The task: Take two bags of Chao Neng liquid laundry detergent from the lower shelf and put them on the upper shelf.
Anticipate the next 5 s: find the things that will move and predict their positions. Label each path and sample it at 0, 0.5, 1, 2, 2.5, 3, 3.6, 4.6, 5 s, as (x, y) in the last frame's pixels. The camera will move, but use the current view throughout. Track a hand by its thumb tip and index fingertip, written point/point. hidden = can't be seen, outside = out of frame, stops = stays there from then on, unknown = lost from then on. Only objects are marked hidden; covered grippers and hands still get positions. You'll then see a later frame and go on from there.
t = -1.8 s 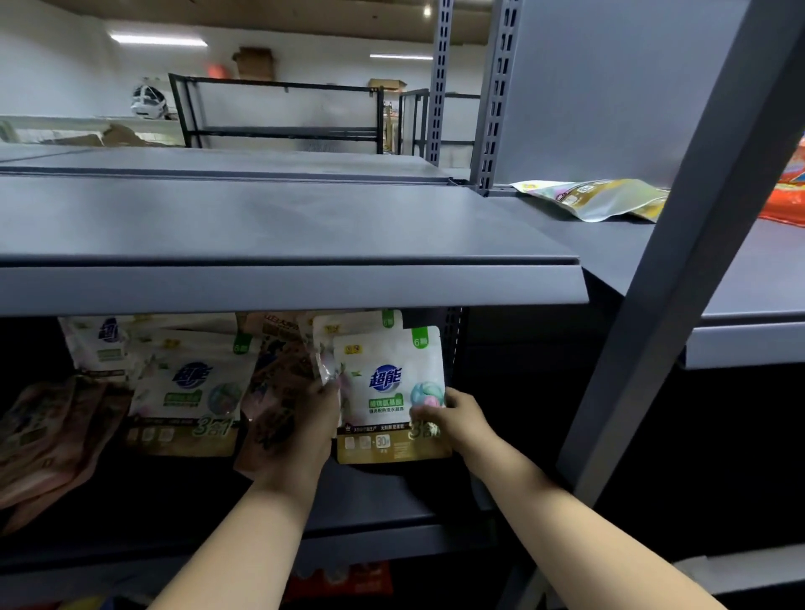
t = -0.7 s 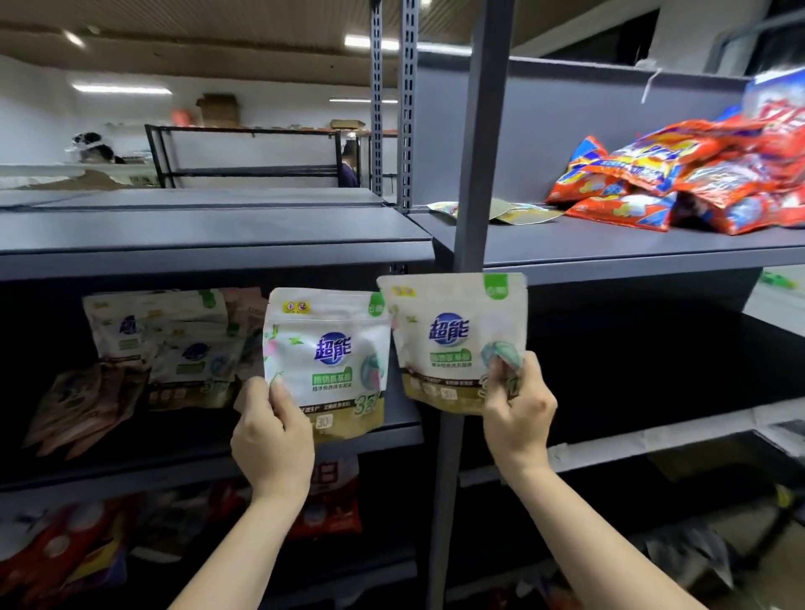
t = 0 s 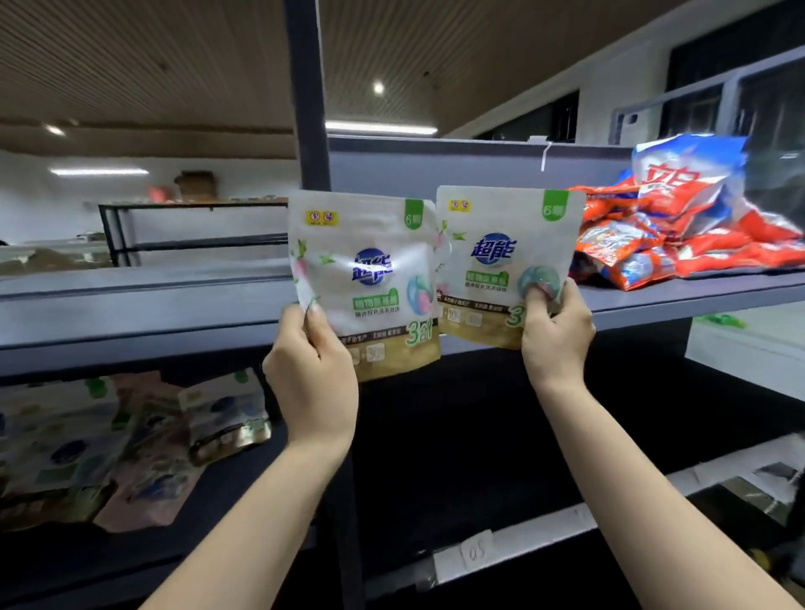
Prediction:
white Chao Neng detergent pouch: (503, 267) (490, 220) (456, 269) (454, 278) stops
white Chao Neng detergent pouch: (367, 284) (409, 213) (389, 219) (419, 267) stops
white Chao Neng detergent pouch: (63, 463) (63, 463) (63, 463) (63, 463) (63, 463) (63, 463) (63, 463) (68, 464) (83, 467)
left hand: (310, 307)/(326, 338) (367, 227)/(379, 240) (362, 230)/(358, 233) (424, 261)/(420, 267) (429, 323)/(415, 316) (227, 528)/(216, 508) (51, 538)/(47, 530) (48, 491)/(49, 500) (77, 468)/(28, 465)
right hand: (537, 280)/(531, 279) (517, 227)/(514, 233) (451, 273)/(462, 276) (473, 277)/(469, 266) (481, 330)/(468, 305) (325, 496)/(318, 449) (191, 516)/(200, 476) (232, 442)/(257, 429) (235, 435)/(257, 424)

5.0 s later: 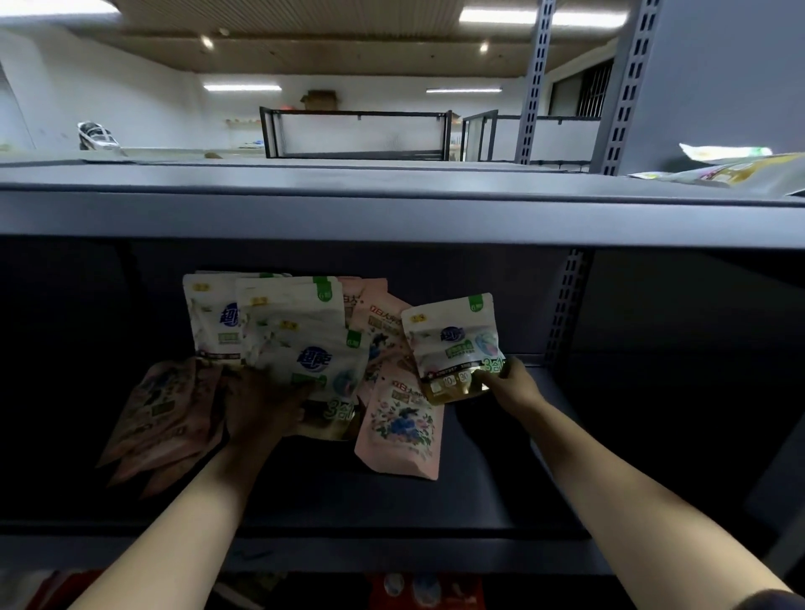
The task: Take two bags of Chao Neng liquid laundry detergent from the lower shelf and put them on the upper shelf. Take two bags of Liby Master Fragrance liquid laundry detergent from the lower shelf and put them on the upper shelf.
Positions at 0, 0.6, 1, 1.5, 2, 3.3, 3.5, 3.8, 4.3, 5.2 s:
white Chao Neng detergent pouch: (454, 347) (482, 347) (541, 352) (746, 438) hidden outside outside outside outside outside
white Chao Neng detergent pouch: (314, 377) (332, 340) (397, 379) (523, 453) outside (788, 51) (758, 128) outside stops
left hand: (316, 380)/(265, 364) (294, 328)/(283, 312) (341, 372)/(326, 382) (462, 467)/(448, 486) unknown
right hand: (475, 376)/(492, 366) (504, 359)/(504, 358) (595, 362)/(581, 374) outside unknown

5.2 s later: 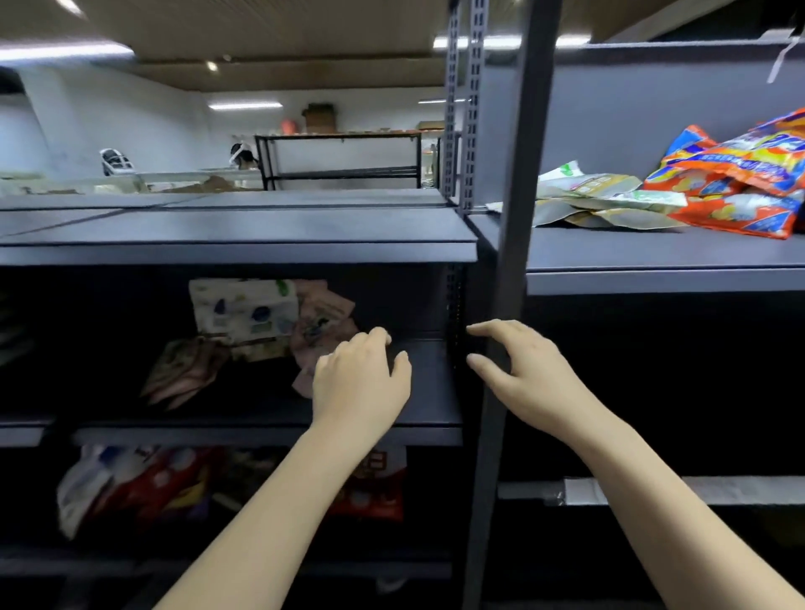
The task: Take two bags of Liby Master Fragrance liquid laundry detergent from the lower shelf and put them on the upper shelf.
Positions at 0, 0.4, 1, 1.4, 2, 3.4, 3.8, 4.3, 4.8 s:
pink Liby detergent pouch: (328, 369) (328, 369) (328, 369) (328, 369) (330, 370) (387, 351) (460, 306) (702, 180) (659, 241)
pink Liby detergent pouch: hidden (344, 341) (344, 341) (344, 341) (338, 337) (327, 348) (377, 321) (588, 219) (653, 166)
left hand: (402, 344)/(390, 333) (292, 376)/(282, 371) (295, 363)/(289, 360) (310, 355)/(303, 344) (307, 345)/(302, 351) (311, 354)/(317, 357) (364, 333)/(367, 353) (558, 241)/(563, 257) (606, 196)/(617, 176)
right hand: (469, 355)/(465, 327) (376, 382)/(375, 359) (370, 376)/(375, 357) (344, 380)/(357, 384) (313, 385)/(359, 366) (408, 357)/(400, 350) (486, 328)/(479, 316) (722, 205)/(716, 191) (681, 247)/(654, 244)

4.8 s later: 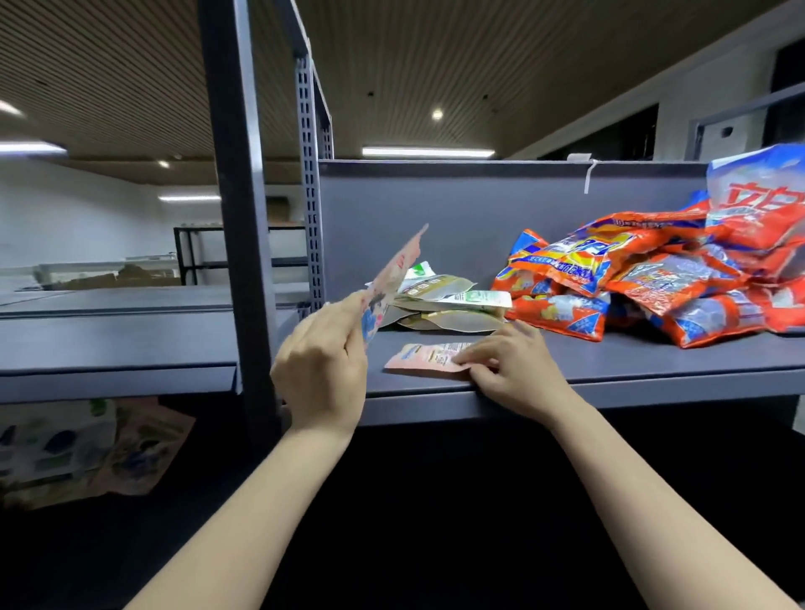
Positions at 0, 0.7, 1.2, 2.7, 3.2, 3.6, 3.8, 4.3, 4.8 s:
pink Liby detergent pouch: (434, 358) (460, 355) (501, 346) stops
pink Liby detergent pouch: (390, 284) (409, 347) (369, 350) stops
left hand: (349, 316)/(359, 295) (398, 347)/(400, 340) (250, 450)/(263, 428) outside outside outside outside outside outside
right hand: (471, 360)/(449, 357) (475, 356)/(466, 347) (339, 447)/(327, 410) outside outside outside outside outside outside

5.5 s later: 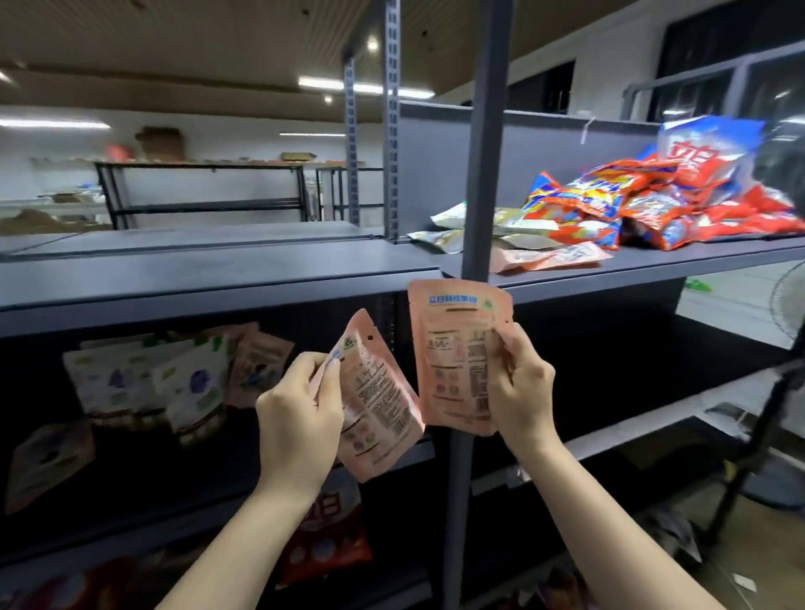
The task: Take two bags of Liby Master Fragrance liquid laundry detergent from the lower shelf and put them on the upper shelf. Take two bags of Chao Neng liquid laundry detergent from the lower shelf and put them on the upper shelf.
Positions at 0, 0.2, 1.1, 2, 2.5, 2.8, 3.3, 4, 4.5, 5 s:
pink Liby detergent pouch: (460, 356) (528, 316) (552, 257) (560, 254) stops
pink Liby detergent pouch: (371, 396) (448, 352) (526, 182) (515, 248) stops
left hand: (331, 360)/(343, 372) (421, 312)/(435, 317) (531, 152)/(536, 169) (538, 245)/(522, 245) (513, 304)/(501, 296) (404, 415)/(392, 403) (252, 489)/(242, 471) (164, 447)/(162, 435) (133, 401)/(121, 394) (142, 393)/(139, 395)
right hand: (493, 338)/(483, 340) (562, 294)/(550, 286) (556, 256)/(541, 248) (572, 264)/(561, 252) (545, 322)/(531, 293) (477, 410)/(462, 375) (340, 486)/(326, 444) (250, 436)/(245, 405) (205, 400)/(214, 370) (178, 400)/(214, 355)

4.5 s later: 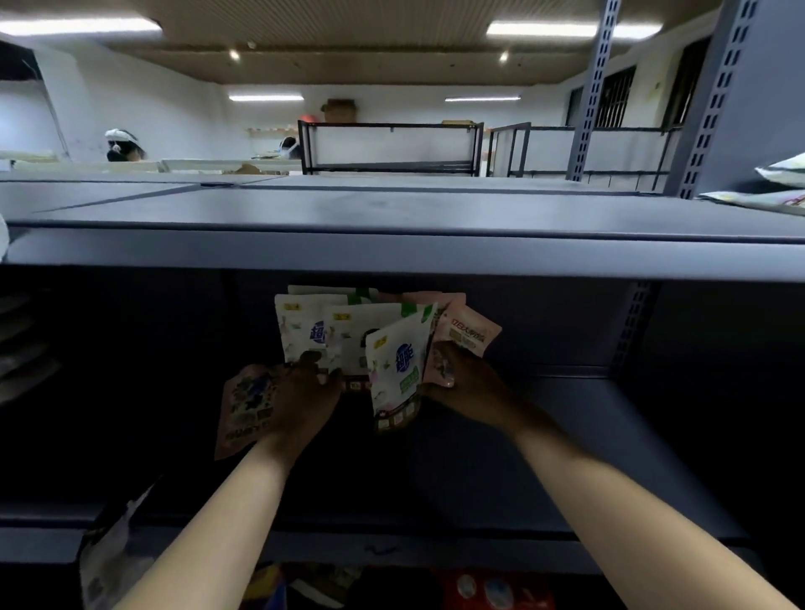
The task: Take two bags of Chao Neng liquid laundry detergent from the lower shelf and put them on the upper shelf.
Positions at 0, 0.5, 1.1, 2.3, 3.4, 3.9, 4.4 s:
white Chao Neng detergent pouch: (400, 367) (382, 372) (385, 403) outside outside outside outside
white Chao Neng detergent pouch: (355, 342) (344, 334) (339, 344) (779, 475) outside outside outside
left hand: (338, 366)/(325, 354) (341, 356)/(335, 356) (324, 388)/(334, 394) (644, 445)/(647, 456) outside outside outside
right hand: (415, 387)/(423, 347) (381, 376)/(414, 326) (408, 396)/(411, 373) outside outside outside outside

